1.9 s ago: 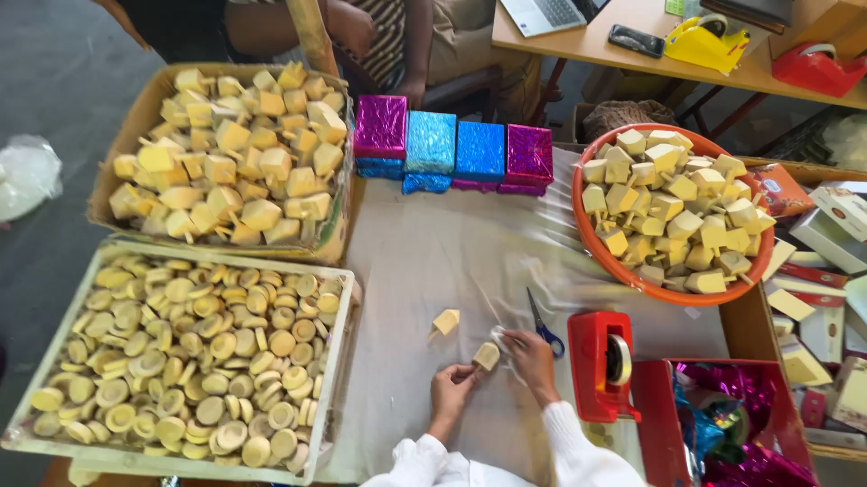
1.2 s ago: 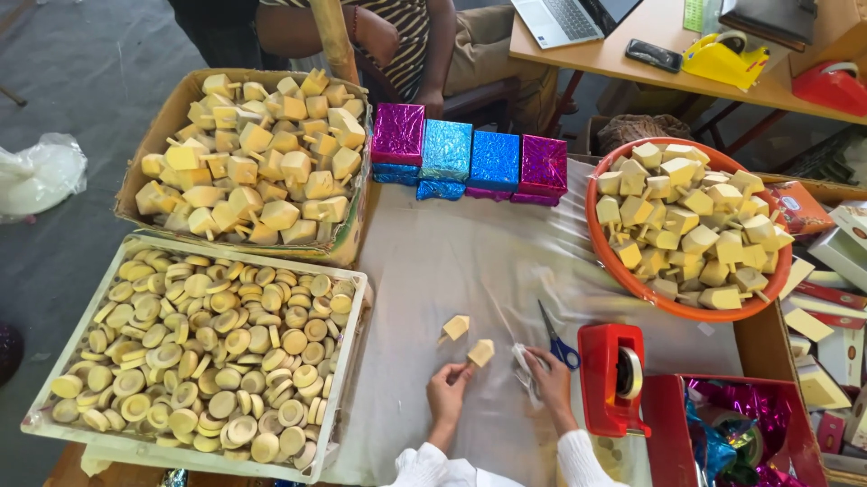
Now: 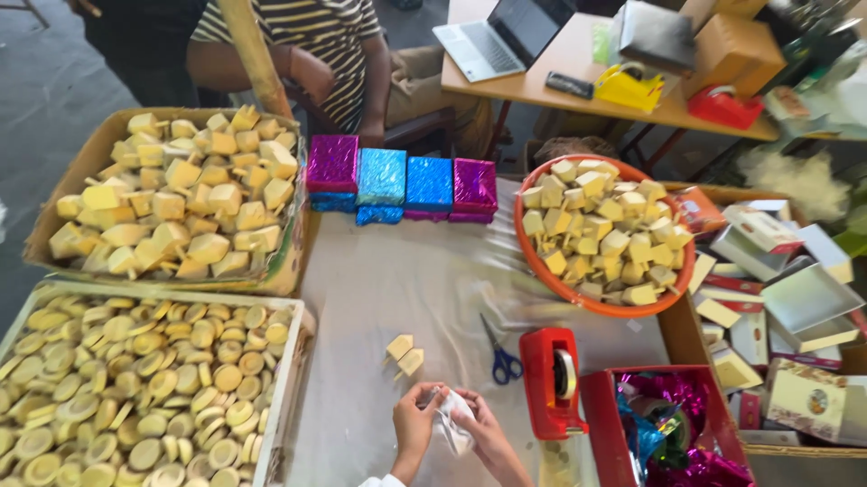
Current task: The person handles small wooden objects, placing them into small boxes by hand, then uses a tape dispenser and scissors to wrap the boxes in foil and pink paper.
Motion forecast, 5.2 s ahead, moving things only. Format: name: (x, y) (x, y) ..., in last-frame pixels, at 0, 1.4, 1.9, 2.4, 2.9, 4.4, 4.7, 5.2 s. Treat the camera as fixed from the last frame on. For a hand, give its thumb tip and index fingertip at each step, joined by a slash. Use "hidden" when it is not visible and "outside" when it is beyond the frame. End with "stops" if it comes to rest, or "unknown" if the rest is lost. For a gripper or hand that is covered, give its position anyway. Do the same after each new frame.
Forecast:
small white cloth: (454, 419) (464, 357) (484, 359) (474, 363) (472, 373) (464, 389) (465, 390) (428, 391)
left hand: (445, 390)/(440, 387) (244, 361)/(227, 339) (234, 332)/(218, 304) (249, 339)/(237, 319) (264, 356)/(251, 340) (439, 390)/(434, 384) (417, 410)/(411, 389) (425, 404)/(422, 383)
right hand: (456, 410)/(455, 394) (475, 358)/(469, 341) (494, 364)/(490, 345) (486, 372)/(480, 354) (483, 381)/(478, 362) (478, 398)/(473, 380) (479, 401)/(475, 383) (434, 409)/(425, 391)

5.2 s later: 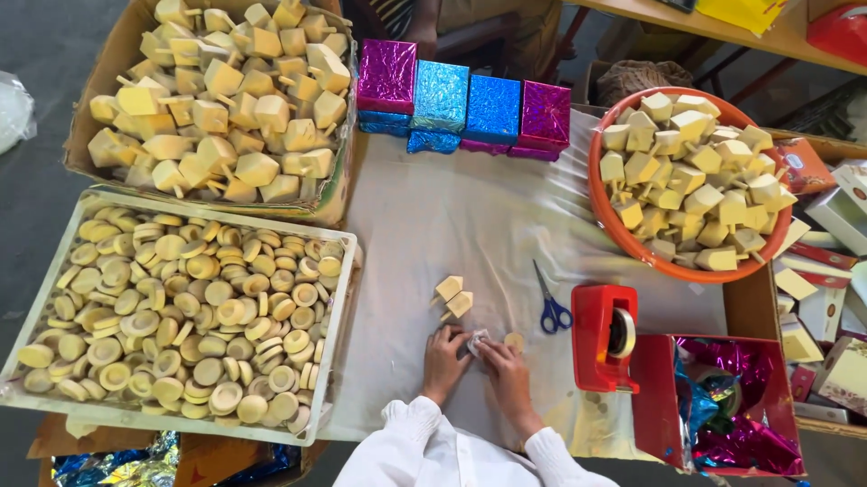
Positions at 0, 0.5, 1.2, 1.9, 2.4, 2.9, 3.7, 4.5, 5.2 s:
small white cloth: (478, 342) (483, 324) (478, 328) (476, 330) (480, 339) (475, 337) (482, 330) (483, 330) (488, 343)
right hand: (483, 360)/(476, 341) (494, 335)/(492, 323) (485, 334)/(487, 326) (479, 342)/(477, 331) (486, 355)/(485, 345) (480, 360)/(472, 341) (484, 342)/(482, 328) (481, 357)/(477, 338) (487, 371)/(491, 342)

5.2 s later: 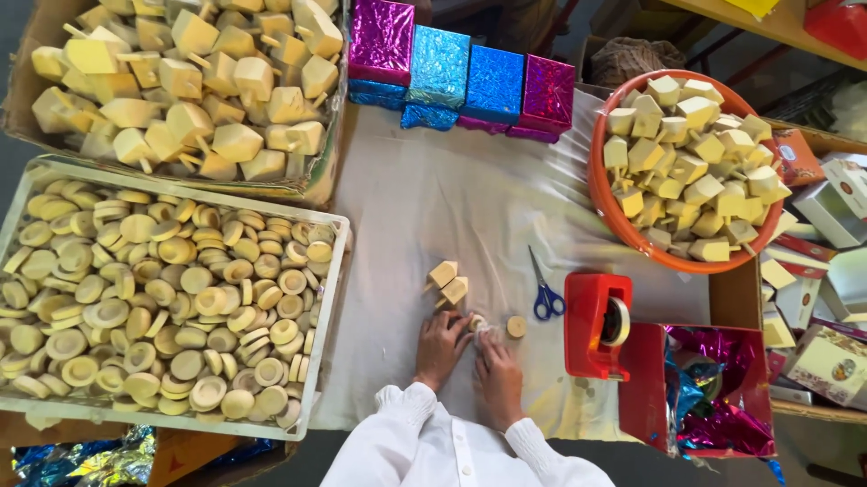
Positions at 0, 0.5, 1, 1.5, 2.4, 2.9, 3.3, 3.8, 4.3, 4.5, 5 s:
small white cloth: (482, 330) (475, 323) (498, 369) (507, 378) (490, 334) (479, 343) (469, 330) (466, 330) (492, 320) (485, 319) (496, 334)
round wooden disc: (477, 322) (474, 320) (471, 318) (471, 304) stops
round wooden disc: (516, 326) (516, 326) (516, 326) (499, 328) (471, 332) (470, 329) (471, 328) stops
left hand: (471, 337)/(471, 315) (465, 338)/(467, 313) (471, 333)/(463, 311) (515, 339)/(541, 315) (472, 346)/(458, 305) (469, 344)/(459, 307) (463, 341)/(459, 307) (456, 340)/(459, 307) (484, 344)/(472, 312) (474, 342)/(476, 319) (483, 343)/(471, 317)
right hand: (480, 358)/(485, 329) (476, 351)/(468, 327) (505, 387)/(497, 371) (512, 392)/(506, 376) (503, 339)/(500, 326) (485, 360)/(477, 343) (474, 356)/(465, 334) (464, 355)/(457, 339) (503, 334)/(503, 314) (490, 335)/(484, 317) (501, 342)/(501, 326)

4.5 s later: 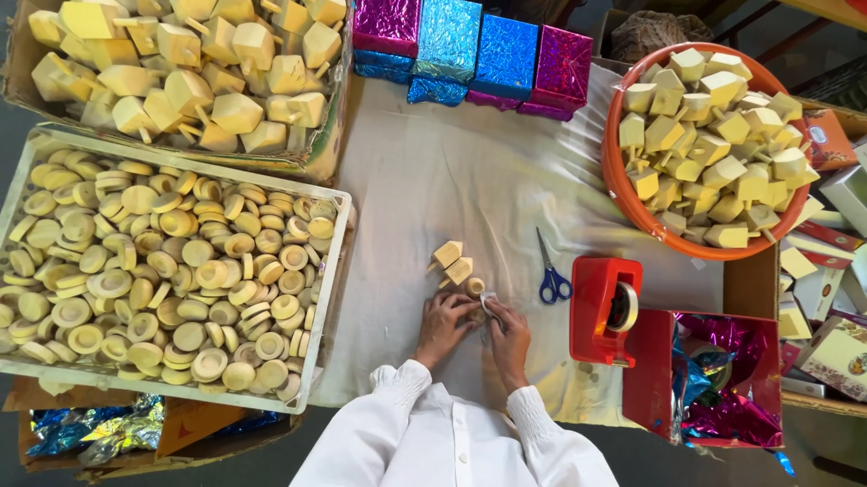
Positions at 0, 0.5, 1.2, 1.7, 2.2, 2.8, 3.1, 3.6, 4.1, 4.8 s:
small white cloth: (489, 303) (499, 318) (501, 316) (478, 316) (499, 320) (484, 338) (490, 361) (497, 338) (496, 342) (501, 346)
left hand: (476, 326)/(480, 303) (486, 327)/(474, 300) (476, 323)/(475, 304) (472, 323)/(472, 307) (479, 327)/(472, 308) (474, 326)/(476, 308) (477, 315)/(475, 300) (497, 327)/(507, 324) (505, 316)/(511, 321) (509, 321)/(512, 328)
right hand: (493, 319)/(488, 301) (504, 327)/(505, 311) (503, 337)/(500, 322) (478, 327)/(474, 319) (505, 317)/(504, 302) (488, 351)/(482, 340) (492, 369)/(487, 356) (498, 359)/(507, 333) (783, 371)/(783, 360) (776, 280)/(812, 259)

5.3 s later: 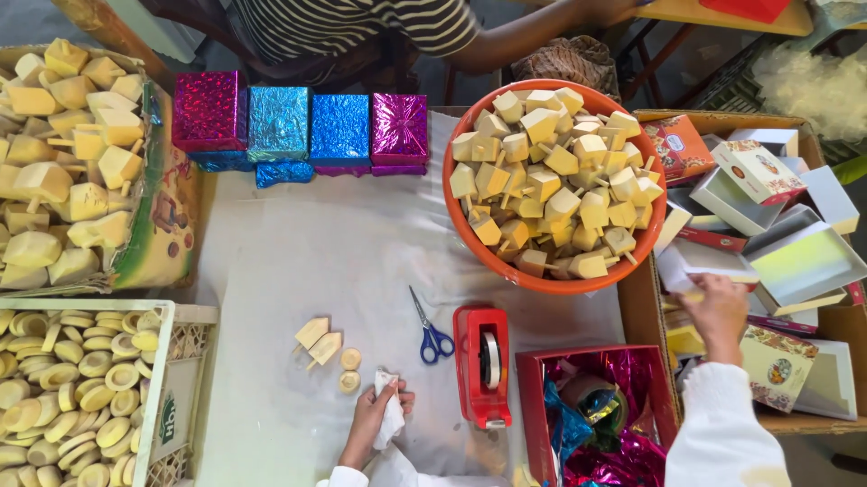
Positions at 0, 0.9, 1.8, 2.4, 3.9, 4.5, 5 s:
small white cloth: (389, 409) (388, 403) (317, 466) (346, 424) (318, 396) (322, 357) (324, 400)
small white cardboard box: (704, 266) (792, 309) (353, 438) (373, 463) (355, 406) (361, 373) (340, 366)
blue-handled scissors: (431, 330) (431, 330) (431, 330) (419, 321) (445, 300) stops
left hand: (392, 380)/(403, 385) (390, 378)/(402, 378) (332, 432)/(338, 422) (360, 433)/(368, 428) (335, 390)/(339, 375) (333, 355)/(327, 344) (309, 393)/(330, 368)
right hand: (672, 298)/(690, 277) outside/(829, 294) outside (424, 338)/(438, 314) (557, 281)/(563, 270) (560, 313)/(588, 309) (332, 407)/(336, 386)

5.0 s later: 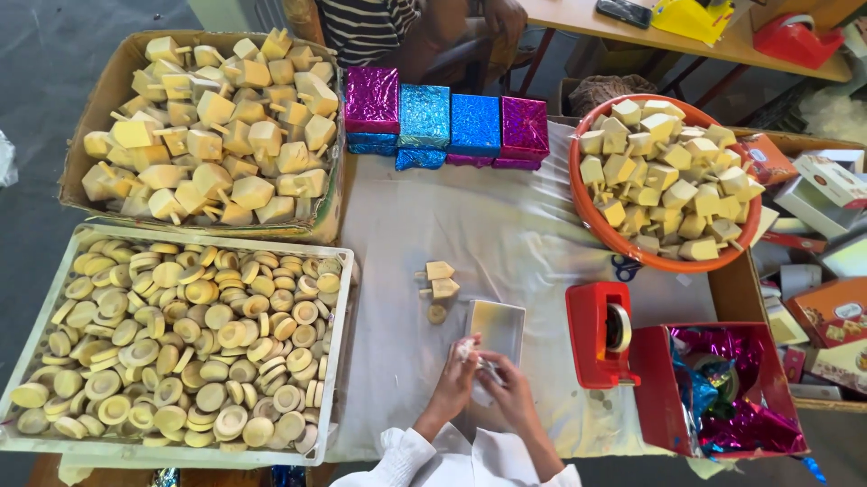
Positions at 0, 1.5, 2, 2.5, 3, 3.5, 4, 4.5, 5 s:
small white cloth: (474, 365) (546, 349) (510, 335) hidden hidden hidden hidden hidden hidden
small white cardboard box: (493, 333) (503, 346) (508, 352) (507, 350) (508, 349) (502, 337) stops
left hand: (472, 354)/(476, 337) (518, 397)/(479, 336) (490, 389)/(470, 318) (501, 378)/(471, 323) (503, 381)/(476, 321) (495, 368)/(470, 316) stops
right hand: (478, 373)/(478, 355) (538, 354)/(556, 344) (514, 355)/(511, 340) (483, 345)/(477, 330) (515, 376)/(499, 373) (493, 350)/(480, 326) (512, 343)/(517, 338) (504, 355)/(512, 357) (487, 355)/(495, 359)

